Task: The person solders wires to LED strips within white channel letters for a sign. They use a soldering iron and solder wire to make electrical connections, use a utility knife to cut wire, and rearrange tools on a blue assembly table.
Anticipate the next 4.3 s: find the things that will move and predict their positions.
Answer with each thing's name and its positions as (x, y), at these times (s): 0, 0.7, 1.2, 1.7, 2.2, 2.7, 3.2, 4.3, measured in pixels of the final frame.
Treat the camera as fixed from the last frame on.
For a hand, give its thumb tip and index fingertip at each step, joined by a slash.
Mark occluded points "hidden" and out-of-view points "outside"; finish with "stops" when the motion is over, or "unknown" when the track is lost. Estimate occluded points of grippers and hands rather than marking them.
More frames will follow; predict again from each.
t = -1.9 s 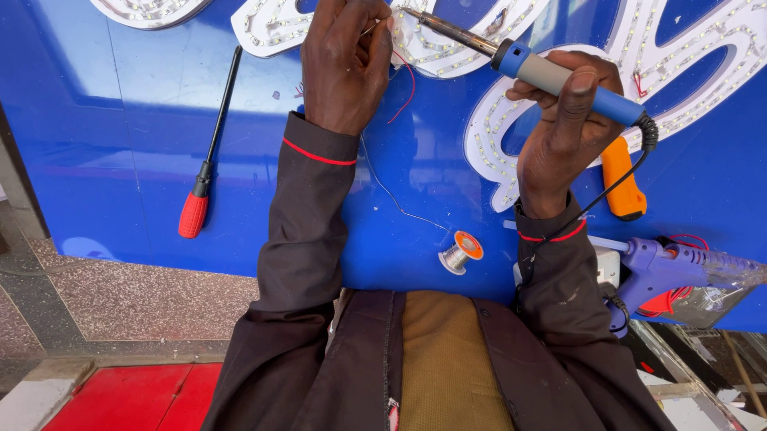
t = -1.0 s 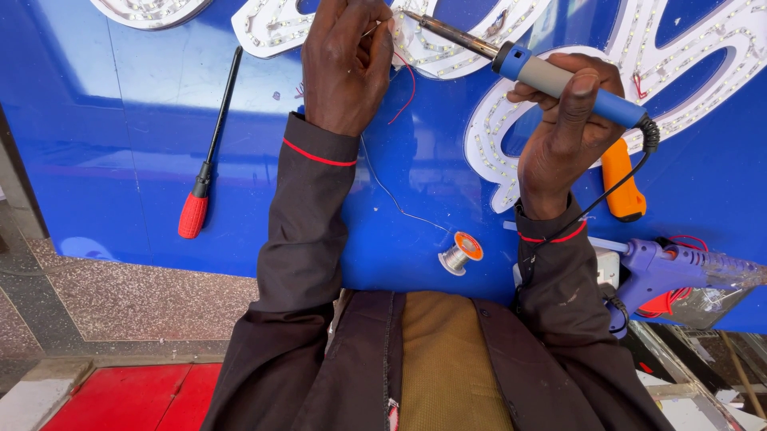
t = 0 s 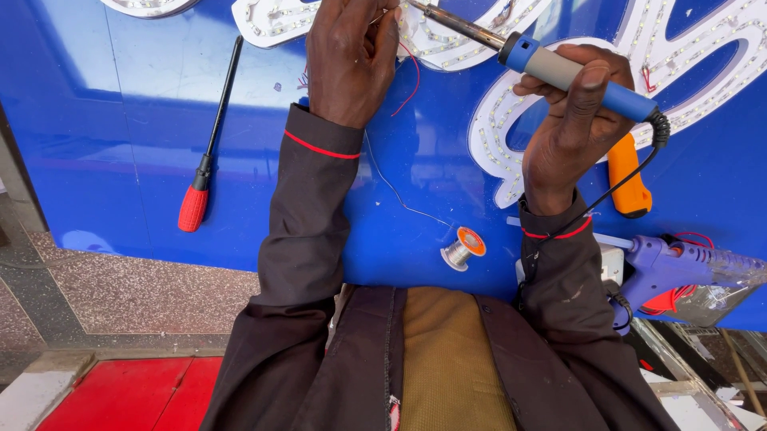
blue and grey soldering iron: (551, 68) (555, 66) (553, 67) (549, 67) (553, 67) (558, 66) (564, 67) (597, 66)
short piece of solder wire: (379, 17) (373, 10) (370, 10) (371, 9) hidden hidden hidden (335, 14)
left hand: (394, 10)/(394, 2) (391, 9)/outside outside (388, 0)/outside (390, 2)/outside (386, 3)/outside (387, 4)/outside outside
right hand: (592, 84)/(568, 57) (598, 83)/(571, 57) (595, 82)/(568, 58) (589, 81)/(563, 57) (595, 82)/(569, 56) (604, 81)/(573, 57) (612, 82)/(579, 57) (652, 92)/(607, 50)

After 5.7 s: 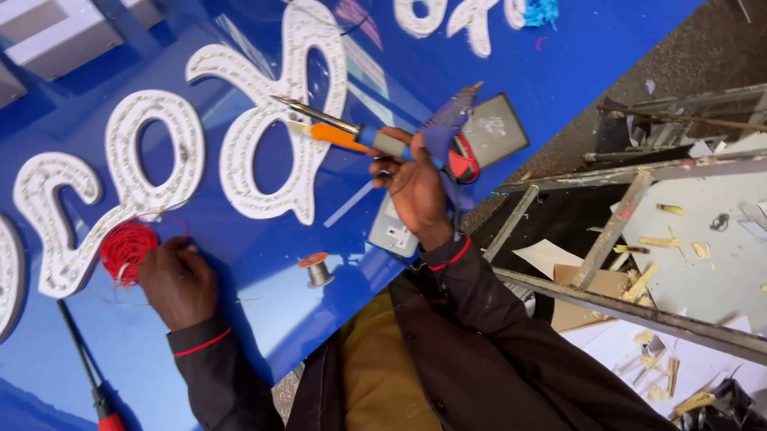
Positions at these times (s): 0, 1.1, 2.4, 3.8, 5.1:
blue and grey soldering iron: (383, 142) (631, 121) (519, 106) (430, 111) (435, 122)
orange utility knife: (336, 136) (336, 136) (336, 136) (292, 110) (300, 186)
left hand: (187, 244)/(184, 242) (525, 58)/(522, 50) (325, 175)/(326, 174) (312, 137)/(302, 109) (296, 182)/(311, 175)
right hand: (422, 140)/(387, 130) (610, 130)/(610, 118) (501, 140)/(491, 127) (418, 143)/(405, 138) (426, 147)/(416, 138)

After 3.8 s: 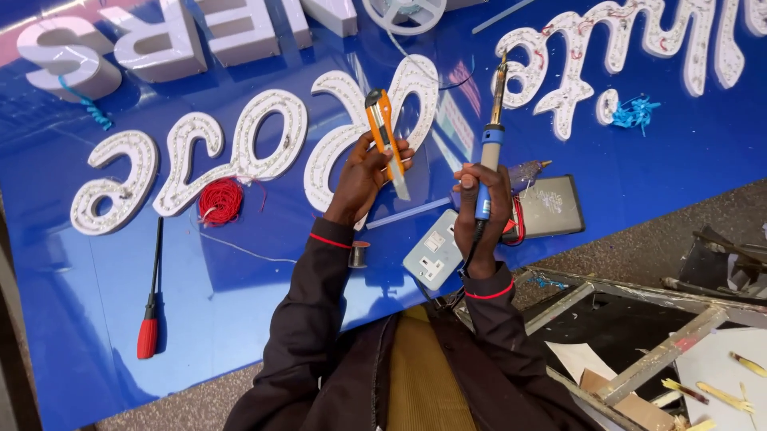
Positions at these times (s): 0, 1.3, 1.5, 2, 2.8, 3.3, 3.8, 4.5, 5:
blue and grey soldering iron: (490, 156) (494, 170) (496, 169) (497, 170) (477, 167) (395, 182) (319, 178) (329, 182) (337, 191)
orange utility knife: (382, 129) (366, 190) (360, 196) (363, 206) hidden hidden hidden hidden hidden
short piece of red wire: hidden hidden hidden hidden (305, 208) hidden hidden (293, 216) (304, 227)
left hand: (390, 154)/(390, 131) (364, 186)/(378, 186) (360, 188)/(370, 194) (366, 211)/(379, 205) (254, 135)/(284, 134) (264, 194)/(274, 192) (246, 205)/(255, 197) (309, 213)/(312, 216) (317, 227)/(324, 224)
right hand: (471, 178)/(463, 171) (479, 187)/(474, 178) (480, 186)/(474, 178) (484, 187)/(475, 181) (467, 186)/(460, 178) (388, 208)/(380, 201) (317, 206)/(313, 198) (327, 208)/(318, 201) (333, 216)/(333, 215)

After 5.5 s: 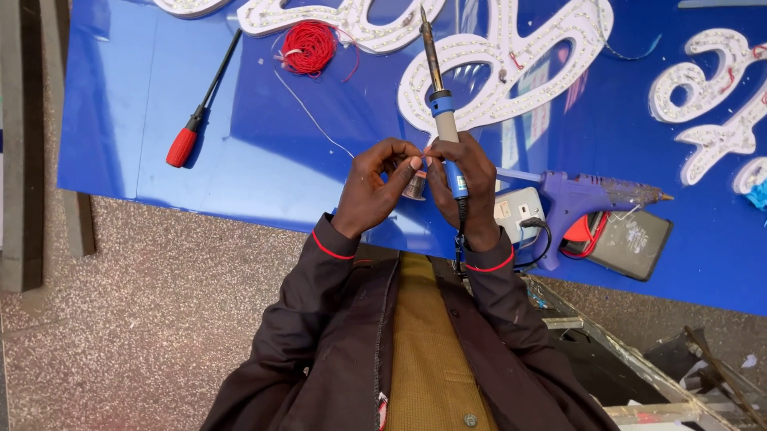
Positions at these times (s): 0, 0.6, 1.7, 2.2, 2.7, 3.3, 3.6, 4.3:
blue and grey soldering iron: (446, 125) (394, 78) (456, 89) (454, 91) (434, 92) (449, 83) (432, 82) (414, 84)
short piece of red wire: (424, 156) (343, 97) (434, 96) (443, 109) (421, 102) (397, 94) (394, 89) (385, 95)
left hand: (414, 155)/(420, 152) (346, 108)/(357, 109) (409, 107)/(411, 106) (407, 113)/(406, 113) (395, 118)/(394, 120) (384, 105)/(391, 107) (386, 108)/(394, 111) (395, 120)/(399, 123)
right hand: (433, 152)/(428, 151) (379, 109)/(373, 106) (433, 114)/(426, 109) (434, 124)/(431, 113) (419, 126)/(423, 109) (426, 109)/(426, 108) (410, 113)/(408, 108) (402, 117)/(390, 108)

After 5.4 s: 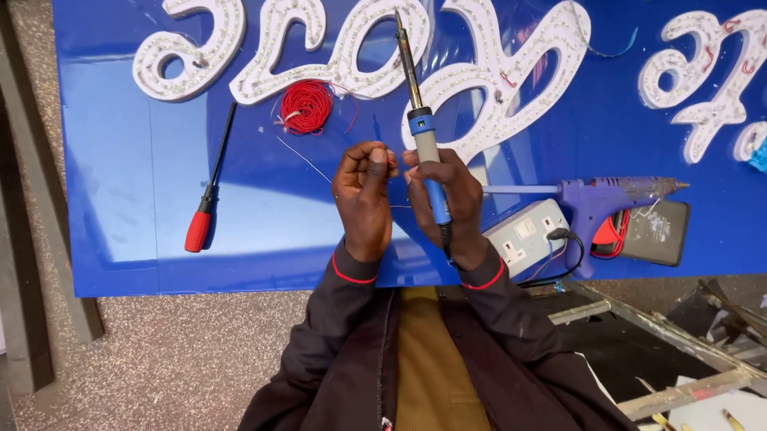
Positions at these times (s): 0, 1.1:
short piece of red wire: (394, 156) (412, 160)
left hand: (378, 152)/(381, 147) (399, 157)/(403, 159)
right hand: (412, 173)/(412, 174) (421, 164)/(424, 158)

